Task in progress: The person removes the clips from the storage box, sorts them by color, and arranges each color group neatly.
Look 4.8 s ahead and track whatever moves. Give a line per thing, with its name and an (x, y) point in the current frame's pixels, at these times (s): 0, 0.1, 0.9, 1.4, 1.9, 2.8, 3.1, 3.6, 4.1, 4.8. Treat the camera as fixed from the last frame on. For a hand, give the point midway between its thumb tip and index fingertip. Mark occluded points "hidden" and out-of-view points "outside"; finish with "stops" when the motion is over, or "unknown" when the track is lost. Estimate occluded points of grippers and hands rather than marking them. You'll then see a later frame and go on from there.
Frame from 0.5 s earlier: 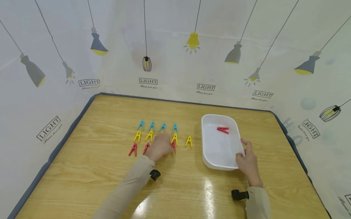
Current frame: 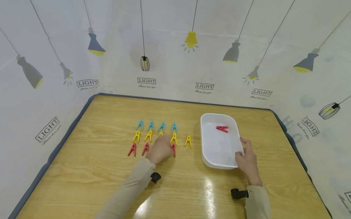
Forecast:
left hand: (171, 148) (171, 148) (170, 149) (192, 132) (218, 121) (223, 129) (223, 128) (224, 128) (226, 130) (223, 129)

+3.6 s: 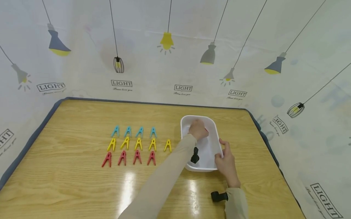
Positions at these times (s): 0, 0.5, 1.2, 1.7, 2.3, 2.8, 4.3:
red plastic clothespin: (206, 129) (207, 129) (206, 132) (205, 126) (187, 120) (168, 129) (167, 158)
left hand: (203, 130) (205, 131) (202, 130) (198, 127) (182, 121) (165, 131) (166, 157)

